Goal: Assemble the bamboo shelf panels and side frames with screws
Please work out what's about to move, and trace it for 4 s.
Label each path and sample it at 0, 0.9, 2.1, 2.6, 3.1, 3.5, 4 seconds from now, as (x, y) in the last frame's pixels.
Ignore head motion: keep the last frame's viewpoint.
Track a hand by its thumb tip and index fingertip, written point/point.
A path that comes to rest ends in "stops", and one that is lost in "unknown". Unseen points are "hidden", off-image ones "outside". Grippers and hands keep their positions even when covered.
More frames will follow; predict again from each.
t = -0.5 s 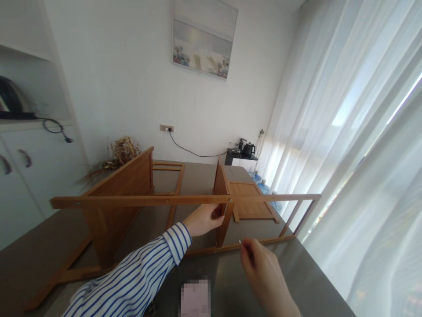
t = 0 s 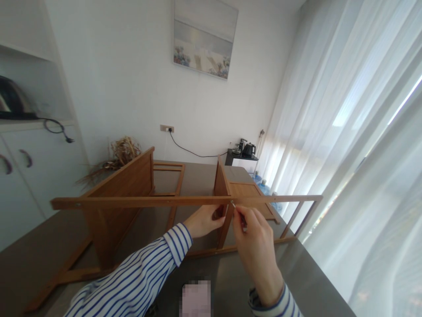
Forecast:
right hand: (240, 215)/(235, 212) (237, 211)/(231, 213) (232, 222)/(230, 206) (238, 221)/(233, 212) (244, 218)/(243, 212) (244, 225)/(237, 215) (240, 231)/(234, 214)

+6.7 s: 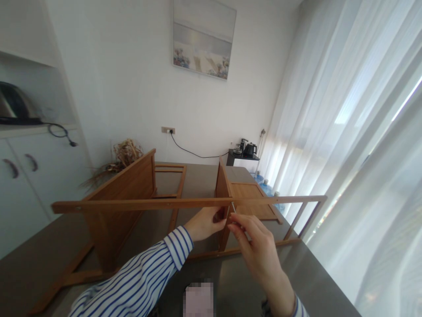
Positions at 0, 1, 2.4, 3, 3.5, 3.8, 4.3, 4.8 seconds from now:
right hand: (234, 229)/(230, 218) (241, 226)/(237, 214) (239, 221)/(234, 212) (241, 228)/(235, 215) (240, 216)/(233, 215) (238, 224)/(233, 218) (235, 229)/(232, 220) (236, 229)/(233, 222)

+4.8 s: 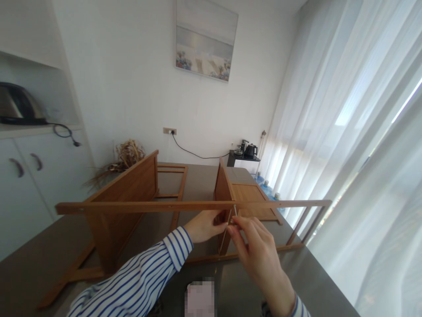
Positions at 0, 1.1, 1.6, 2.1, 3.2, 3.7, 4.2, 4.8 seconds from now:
right hand: (234, 231)/(231, 225) (241, 230)/(238, 220) (242, 223)/(236, 219) (237, 234)/(232, 218) (236, 230)/(233, 219) (234, 228)/(232, 219) stops

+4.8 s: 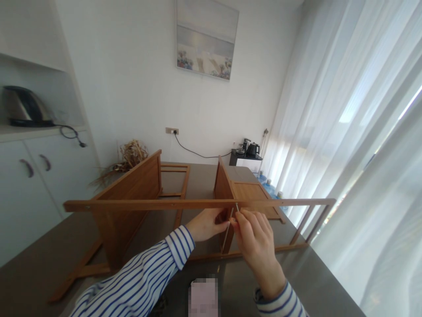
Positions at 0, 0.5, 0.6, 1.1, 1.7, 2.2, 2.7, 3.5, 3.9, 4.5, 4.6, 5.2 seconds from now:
bamboo side frame with attached shelf panels: (197, 204) (197, 204) (197, 204) (197, 204) (198, 203) (194, 200) (190, 185) (189, 184) (190, 185) (192, 179) (194, 177) (195, 170)
metal hex key: (237, 210) (239, 214) (240, 216) (243, 254) (245, 265) (244, 276) stops
small brass screw: (236, 203) (217, 189) stops
left hand: (229, 224)/(229, 220) (229, 223)/(229, 220) (229, 223)/(230, 218) (228, 223)/(229, 220) (228, 225)/(228, 222) (219, 246)/(220, 243) (213, 241)/(209, 242) (216, 246)/(214, 239) (215, 245)/(212, 240) (196, 248)/(193, 251) (196, 247)/(193, 250) (198, 242)/(194, 245)
right hand: (235, 223)/(235, 217) (239, 223)/(238, 223) (240, 224)/(239, 224) (245, 269)/(241, 267) (246, 269)/(244, 258) (227, 235)/(230, 242) (221, 229)/(222, 237) (219, 229)/(221, 238) (218, 230)/(221, 239) (223, 225)/(224, 230) (228, 227)/(229, 227) (187, 266)/(186, 269)

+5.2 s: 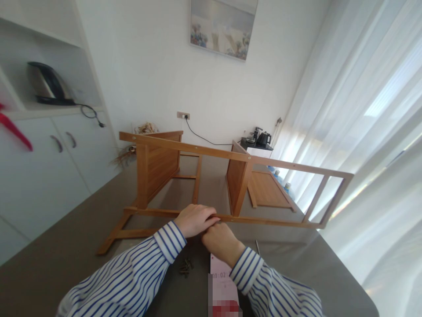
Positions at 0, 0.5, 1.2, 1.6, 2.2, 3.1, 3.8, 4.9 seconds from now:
bamboo side frame with attached shelf panels: (215, 152) (216, 145) (221, 130) stops
small brass screw: hidden hidden (255, 208) (255, 205) (255, 205) (243, 212) stops
left hand: (219, 218)/(213, 220) (224, 218)/(214, 214) (224, 210)/(221, 207) (232, 208)/(221, 204) (235, 208)/(222, 206) stops
right hand: (207, 237)/(206, 240) (217, 241)/(217, 240) (259, 210)/(257, 209) (258, 207)/(257, 207) (259, 207)/(259, 207) (246, 218)/(244, 222) (244, 213)/(245, 219) (246, 216)/(242, 217)

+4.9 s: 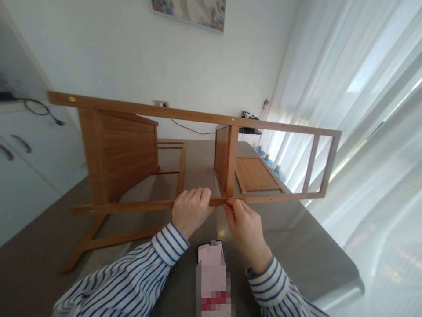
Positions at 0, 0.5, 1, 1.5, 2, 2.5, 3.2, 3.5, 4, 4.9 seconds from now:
metal hex key: hidden hidden (247, 230) (242, 227) (229, 208) (228, 209) (227, 209) (226, 209) (227, 210) (229, 211)
right hand: (229, 206)/(227, 208) (236, 216)/(237, 214) (250, 237)/(254, 241) (249, 231)/(248, 236) (236, 217)/(231, 217) (234, 215)/(229, 216) (232, 212)/(227, 213) (227, 218)/(223, 214) (228, 222)/(225, 212) (240, 213)/(233, 212)

